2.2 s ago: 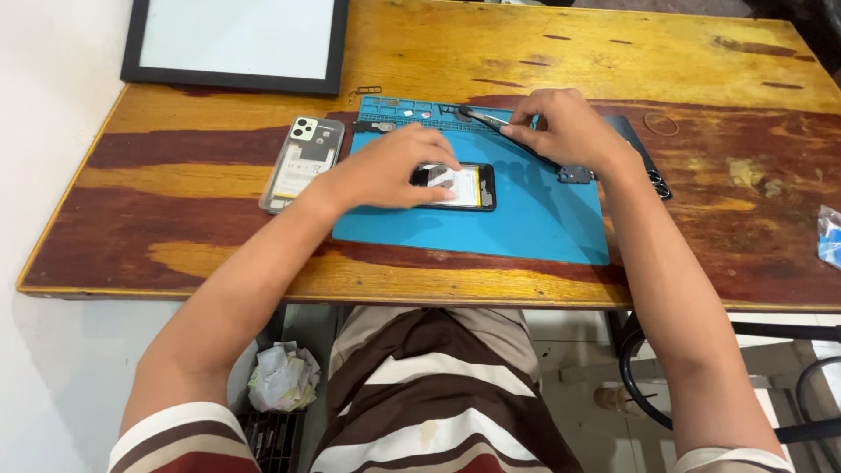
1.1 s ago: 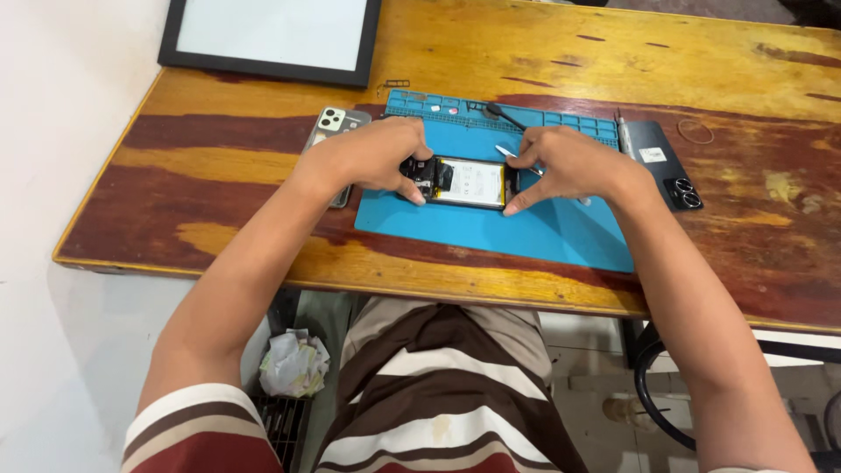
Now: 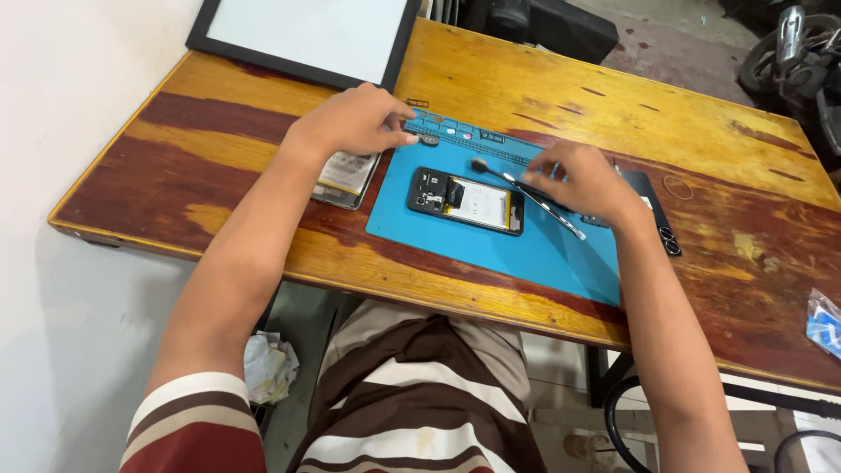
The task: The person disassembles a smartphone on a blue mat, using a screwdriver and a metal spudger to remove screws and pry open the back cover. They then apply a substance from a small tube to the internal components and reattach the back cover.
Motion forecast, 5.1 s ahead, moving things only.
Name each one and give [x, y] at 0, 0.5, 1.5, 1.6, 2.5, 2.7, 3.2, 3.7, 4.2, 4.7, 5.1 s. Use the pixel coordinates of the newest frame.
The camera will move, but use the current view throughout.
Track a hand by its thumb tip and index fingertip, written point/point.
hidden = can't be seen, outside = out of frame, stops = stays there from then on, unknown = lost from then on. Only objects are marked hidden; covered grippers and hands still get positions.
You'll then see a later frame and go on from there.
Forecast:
black cleaning brush: [520, 185] [535, 182] [496, 180] [487, 178] [518, 179] [534, 173] [508, 181] [530, 178] [525, 177] [532, 177] [519, 174]
left hand: [413, 141]/[412, 115] [417, 149]/[417, 124] [417, 154]/[413, 128] [415, 155]/[414, 126] [418, 153]/[414, 124] [418, 156]/[416, 127] [417, 157]/[415, 128] [414, 191]/[424, 134] stops
right hand: [531, 182]/[532, 171] [549, 195]/[546, 186] [502, 189]/[517, 191] [490, 187]/[506, 189] [500, 181]/[524, 192] [519, 176]/[545, 186] [491, 183]/[519, 191] [511, 179]/[543, 185] stops

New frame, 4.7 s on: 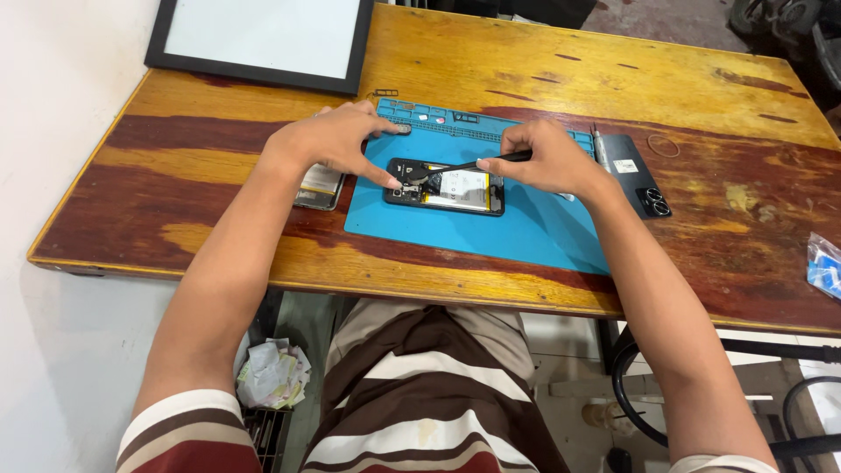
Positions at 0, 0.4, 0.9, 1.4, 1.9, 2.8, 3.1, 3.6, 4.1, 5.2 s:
black cleaning brush: [470, 164] [469, 161] [452, 178] [449, 166] [451, 175] [473, 161] [485, 167] [527, 160] [543, 155] [536, 156]
left hand: [391, 194]/[401, 130] [390, 194]/[400, 130] [386, 155]/[391, 131] [391, 159]/[390, 130] [396, 156]/[393, 130] [396, 159]/[396, 130] [396, 159]/[396, 130] [394, 160]/[391, 130] [400, 159]/[397, 129] [466, 235]/[470, 220]
right hand: [484, 168]/[520, 170] [482, 165]/[515, 169] [460, 181]/[486, 187] [465, 174]/[492, 180] [466, 178]/[496, 189] [488, 165]/[514, 177] [506, 173]/[525, 181] [546, 160]/[563, 166] [552, 138]/[564, 144] [558, 133]/[571, 139]

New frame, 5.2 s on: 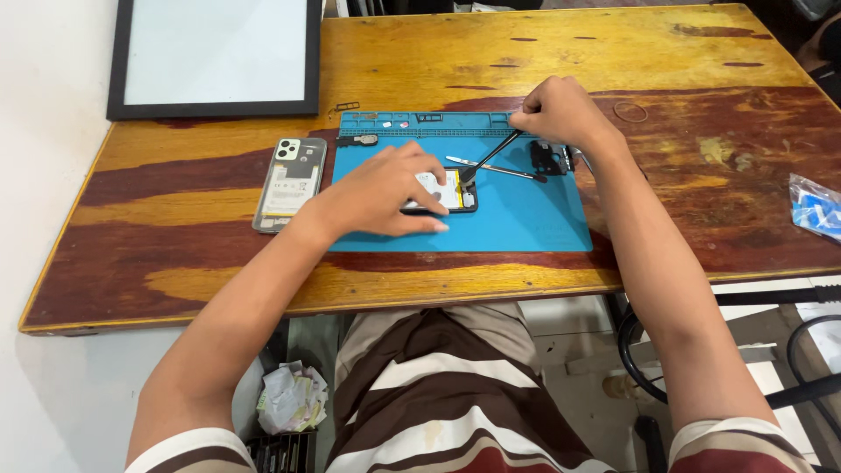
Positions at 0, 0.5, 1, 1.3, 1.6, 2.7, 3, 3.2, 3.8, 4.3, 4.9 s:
black cleaning brush: [501, 146] [504, 152] [497, 154] [491, 154] [478, 153] [497, 152] [479, 159] [450, 171] [426, 185] [417, 174] [421, 173]
left hand: [437, 236]/[439, 220] [439, 238]/[445, 214] [439, 230]/[444, 212] [435, 217]/[432, 204] [392, 162]/[390, 153] [396, 178]/[398, 163] [393, 177]/[395, 162] [394, 176]/[393, 162] [384, 162]/[387, 157] [373, 149]/[379, 148] [375, 152]/[378, 151]
right hand: [517, 119]/[531, 123] [516, 126]/[523, 121] [512, 125]/[527, 129] [506, 124]/[519, 125] [493, 118]/[499, 121] [509, 122]/[518, 117] [484, 129]/[498, 131] [457, 140]/[475, 146] [435, 157]/[461, 165] [427, 152]/[453, 171] [435, 150]/[459, 163]

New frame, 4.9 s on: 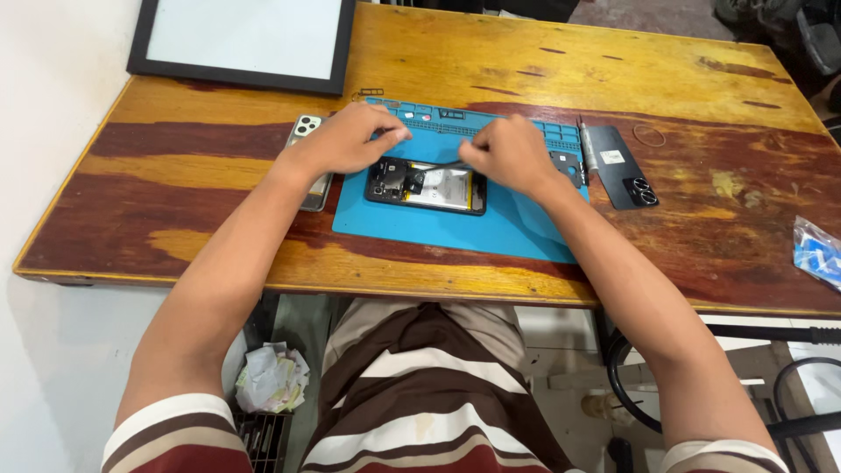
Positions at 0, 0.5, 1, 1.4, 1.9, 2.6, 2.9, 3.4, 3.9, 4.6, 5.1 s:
black cleaning brush: [444, 166] [455, 180] [497, 144] [494, 160] stops
silver precision screwdriver: [587, 147] [587, 147] [587, 147] [587, 147] [587, 147] [586, 142] [580, 134] [561, 117] [496, 120] stops
left hand: [404, 137]/[406, 137] [409, 145]/[411, 139] [410, 149]/[402, 155] [346, 100]/[353, 101] [339, 104]/[333, 103] [430, 139]/[433, 127] [442, 130]/[440, 125] [446, 112]/[438, 111] [435, 98]/[438, 115] [446, 107]/[446, 121] [447, 105]/[446, 122]
right hand: [463, 144]/[484, 160] [480, 149]/[499, 161] [508, 136]/[531, 144] [521, 136]/[532, 134] [590, 119]/[603, 120] [579, 152]/[592, 138] [571, 149]/[585, 127] [556, 137]/[557, 113] [488, 129]/[486, 115] stops

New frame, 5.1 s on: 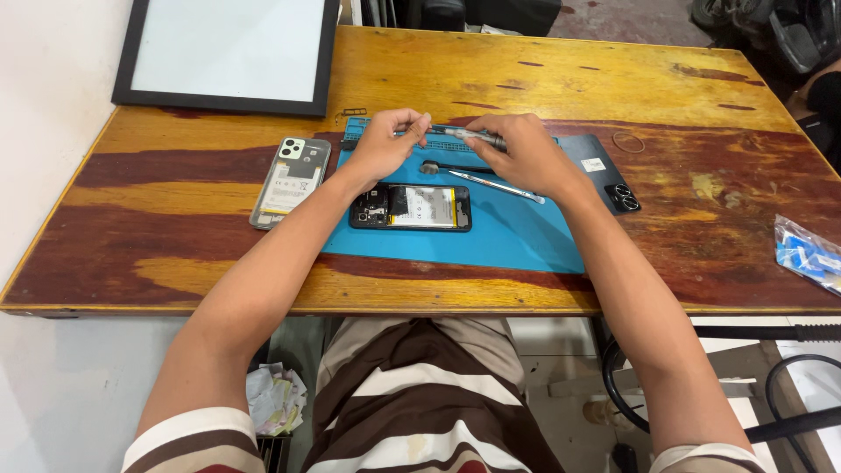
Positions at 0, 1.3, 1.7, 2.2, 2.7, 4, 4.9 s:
black cleaning brush: [480, 169] [480, 169] [480, 169] [480, 169] hidden [467, 164] [417, 125]
silver precision screwdriver: [473, 135] [481, 120] [486, 108] [466, 125] [458, 133] [454, 144] [449, 138]
left hand: [431, 119]/[431, 135] [437, 127]/[436, 138] [446, 139]/[443, 148] [451, 141]/[453, 179] [449, 145]/[449, 185] [423, 165]/[432, 152] [381, 127]/[382, 119]
right hand: [467, 142]/[468, 130] [465, 120]/[504, 86] [470, 110]/[512, 77] [457, 132]/[468, 89] [454, 141]/[460, 98] [460, 141]/[461, 119] [449, 150]/[450, 112]

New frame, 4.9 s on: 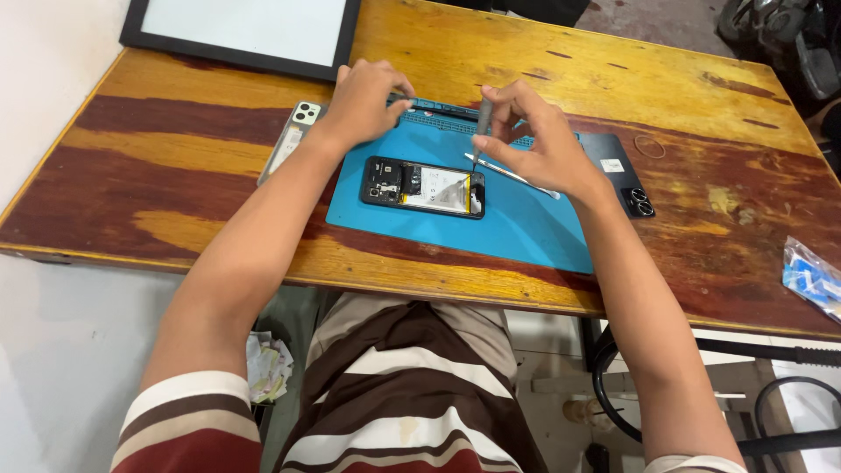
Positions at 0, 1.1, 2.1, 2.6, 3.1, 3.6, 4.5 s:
silver precision screwdriver: [482, 126] [486, 129] [483, 129] [485, 130] [502, 114] [511, 102] [516, 90]
left hand: [408, 107]/[410, 99] [441, 123]/[435, 118] [434, 133]/[440, 128] [439, 139]/[435, 136] [445, 126]/[439, 127] [469, 119]/[458, 135] [468, 115]/[462, 143]
right hand: [480, 139]/[486, 99] [485, 140]/[492, 105] [480, 140]/[488, 98] [481, 138]/[492, 98] [496, 115]/[519, 78] [506, 100]/[534, 66] [513, 90]/[546, 62]

